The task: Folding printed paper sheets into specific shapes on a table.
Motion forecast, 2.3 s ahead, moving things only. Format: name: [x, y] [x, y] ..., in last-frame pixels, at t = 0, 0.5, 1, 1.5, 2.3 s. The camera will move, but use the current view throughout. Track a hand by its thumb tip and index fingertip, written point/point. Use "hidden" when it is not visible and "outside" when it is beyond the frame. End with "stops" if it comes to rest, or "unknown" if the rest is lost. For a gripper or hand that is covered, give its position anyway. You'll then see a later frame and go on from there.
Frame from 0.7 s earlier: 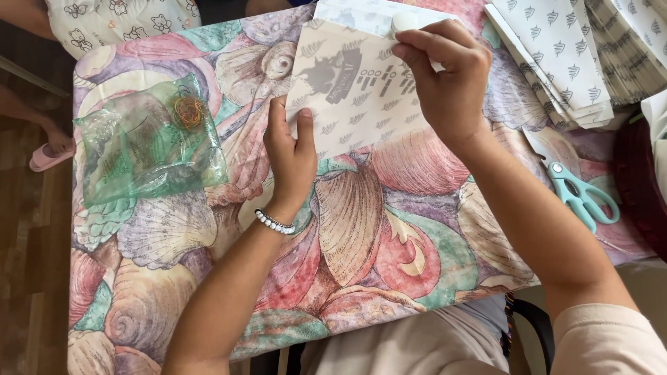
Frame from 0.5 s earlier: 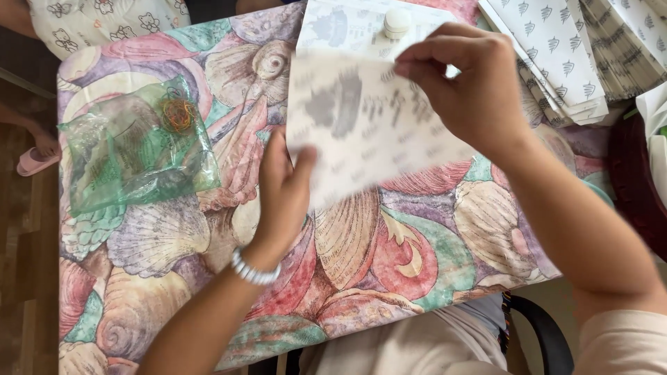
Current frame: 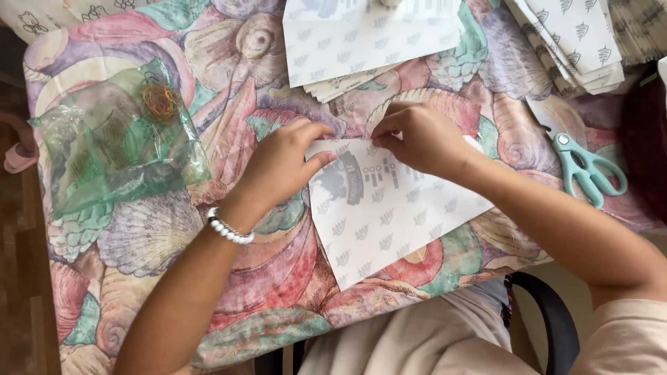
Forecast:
left hand: [333, 156]/[331, 134] [324, 142]/[324, 145] [319, 142]/[320, 149] [324, 148]/[330, 150] [317, 146]/[322, 149]
right hand: [380, 139]/[375, 138] [377, 143]/[376, 143] [385, 144]/[379, 147] [378, 151]/[384, 153] [386, 151]/[348, 146]

